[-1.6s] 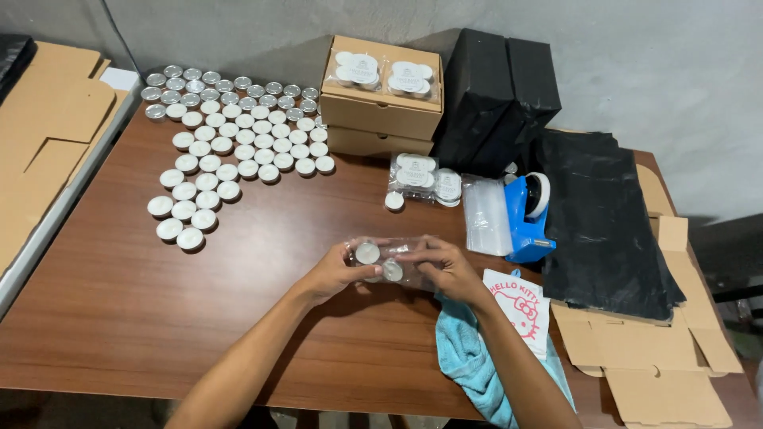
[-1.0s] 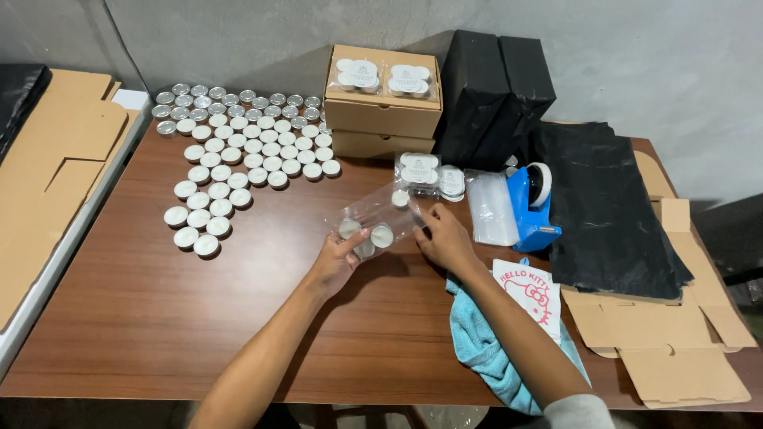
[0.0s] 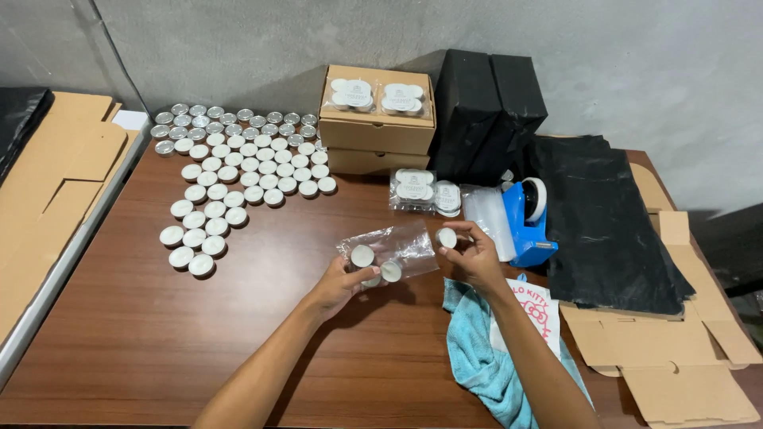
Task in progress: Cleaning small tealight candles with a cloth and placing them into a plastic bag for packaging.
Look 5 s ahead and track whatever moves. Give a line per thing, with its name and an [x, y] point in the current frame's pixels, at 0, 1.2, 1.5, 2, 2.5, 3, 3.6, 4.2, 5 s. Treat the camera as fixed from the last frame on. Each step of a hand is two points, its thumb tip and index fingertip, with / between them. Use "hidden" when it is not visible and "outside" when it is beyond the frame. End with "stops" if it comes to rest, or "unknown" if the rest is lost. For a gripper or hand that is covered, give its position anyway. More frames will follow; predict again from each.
clear plastic bag of tealights: [384, 256] [397, 277] [388, 263] [417, 279] [409, 275] [406, 275] [405, 275] [405, 274] [404, 283]
white tealight candle: [447, 237] [403, 266] [388, 254] [431, 275] [423, 274] [419, 276] [419, 274] [419, 275] hidden
white paper label: [447, 195] [447, 195] [447, 195] [447, 195] [447, 195] [447, 195] [452, 181] [429, 206] [408, 270]
left hand: [383, 271]/[384, 252] [398, 284]/[400, 273] [386, 260]/[387, 258] [400, 278]/[405, 266] [386, 265]/[403, 254] stops
right hand: [438, 250]/[446, 222] [414, 274]/[409, 258] [467, 260]/[442, 224] [424, 253]/[427, 257] [430, 247]/[423, 255] [449, 215]/[449, 201] [463, 187]/[466, 183] [426, 210]/[419, 204] [411, 253]/[413, 266]

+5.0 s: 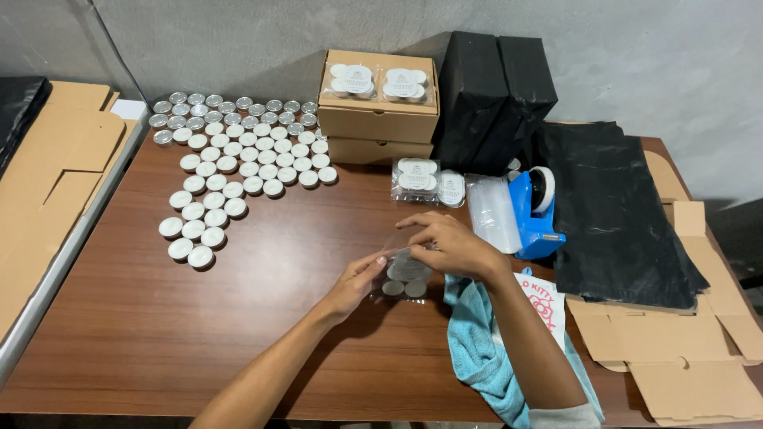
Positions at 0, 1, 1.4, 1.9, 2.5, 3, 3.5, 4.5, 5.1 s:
clear plastic bag of tealights: [404, 278] [402, 276] [402, 277] [402, 275] [401, 275] [399, 265] [409, 266] [410, 255] [409, 256]
left hand: [386, 260]/[403, 248] [386, 256]/[406, 246] [386, 255]/[406, 246] [387, 256]/[404, 244] [385, 253]/[403, 243] [375, 252]/[396, 252] [386, 256]/[400, 252] [385, 257]/[386, 256] [381, 257]/[378, 263]
right hand: [411, 247]/[414, 260] [408, 257]/[421, 254] [407, 260]/[423, 262] [411, 256]/[418, 257] [408, 263]/[412, 265] [418, 231]/[423, 218] [427, 246]/[420, 247] [436, 245]/[440, 252] [438, 249]/[425, 249]

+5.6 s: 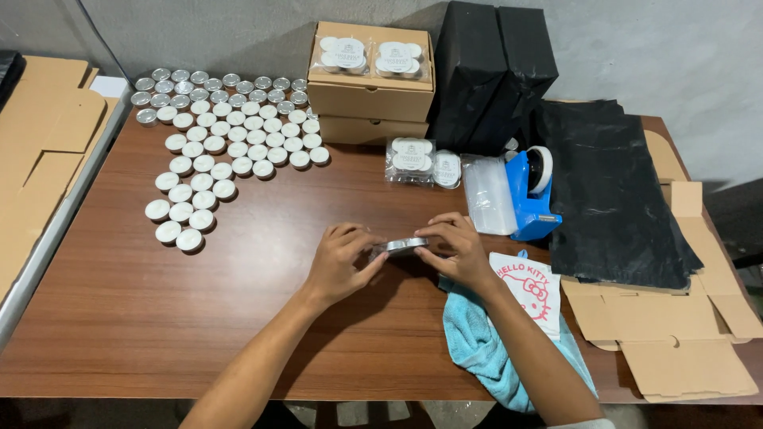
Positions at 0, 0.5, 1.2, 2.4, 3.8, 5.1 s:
clear plastic bag of tealights: [402, 245] [403, 244] [404, 247] [404, 247] [410, 267] [406, 251]
left hand: [382, 254]/[381, 242] [381, 253]/[379, 241] [384, 256]/[381, 245] [385, 258]/[383, 239] [392, 281]/[389, 270] [378, 245]/[372, 213]
right hand: [417, 247]/[419, 237] [418, 250]/[419, 235] [552, 202]/[550, 205] [549, 227]/[545, 227] [415, 253]/[402, 256] [419, 249]/[419, 243]

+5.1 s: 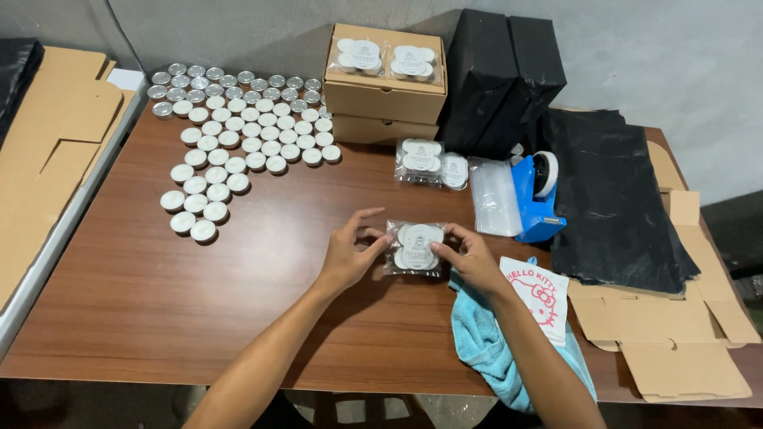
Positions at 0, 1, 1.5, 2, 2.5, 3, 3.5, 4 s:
clear plastic bag of tealights: [416, 248] [423, 151] stops
white paper label: [417, 247] [424, 150] stops
blue Hello Kitty towel: [496, 332] [496, 332] [506, 332] [506, 337] [507, 333] [503, 326] [496, 315] [496, 319]
white tealight candle: [237, 182] [237, 182] [237, 182] [237, 182] [237, 182] [253, 184] [401, 227] [426, 245]
left hand: [389, 241]/[384, 209] [365, 230]/[370, 220] [358, 224]/[363, 215] [251, 186]/[240, 177] [255, 192]/[230, 189] [263, 195]/[242, 190] [407, 241]/[397, 223] [430, 256]/[423, 237]
right hand: [429, 246]/[428, 240] [436, 170]/[445, 160] [462, 285]/[496, 288] [497, 284]/[495, 290] [497, 268]/[493, 271] [466, 254]/[455, 251] [461, 252]/[441, 233] [457, 243]/[434, 233]

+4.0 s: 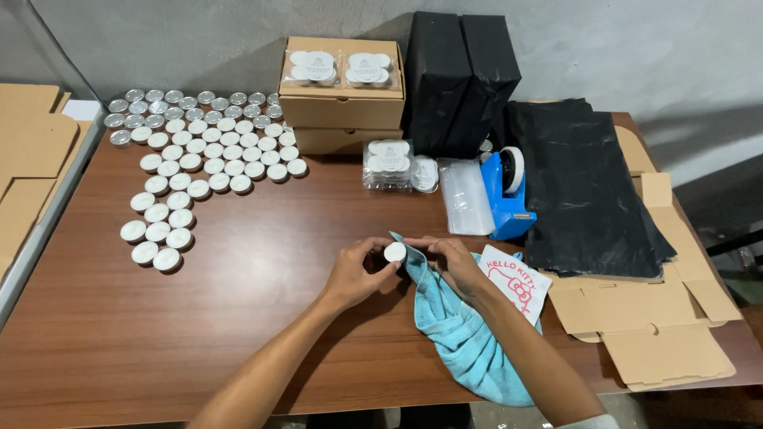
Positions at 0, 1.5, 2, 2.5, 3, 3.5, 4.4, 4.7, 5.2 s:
right hand: [426, 248]/[403, 239] [405, 278]/[403, 247] [401, 274]/[400, 246] [403, 273]/[402, 250] [406, 267]/[407, 254] [409, 263]/[409, 254] [405, 270]/[404, 242] stops

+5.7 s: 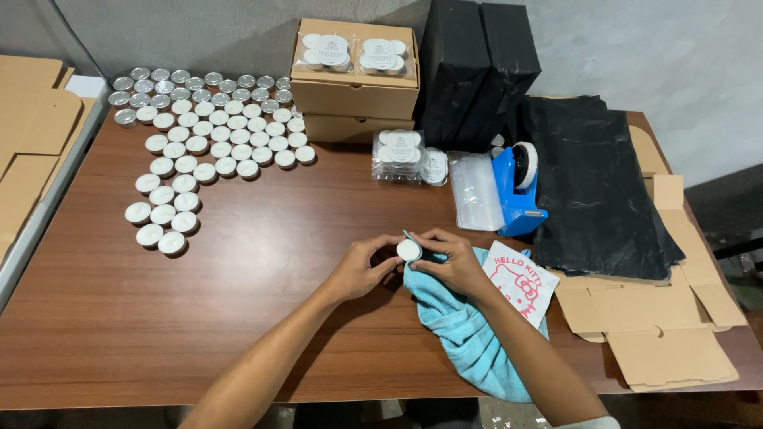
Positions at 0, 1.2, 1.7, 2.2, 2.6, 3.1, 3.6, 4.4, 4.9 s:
right hand: [407, 265]/[407, 235] [415, 254]/[415, 240] [408, 265]/[407, 234] [409, 263]/[410, 230] [417, 254]/[415, 237] [413, 260]/[412, 234] [410, 263]/[411, 230] [418, 251]/[416, 239] [418, 252]/[416, 237]

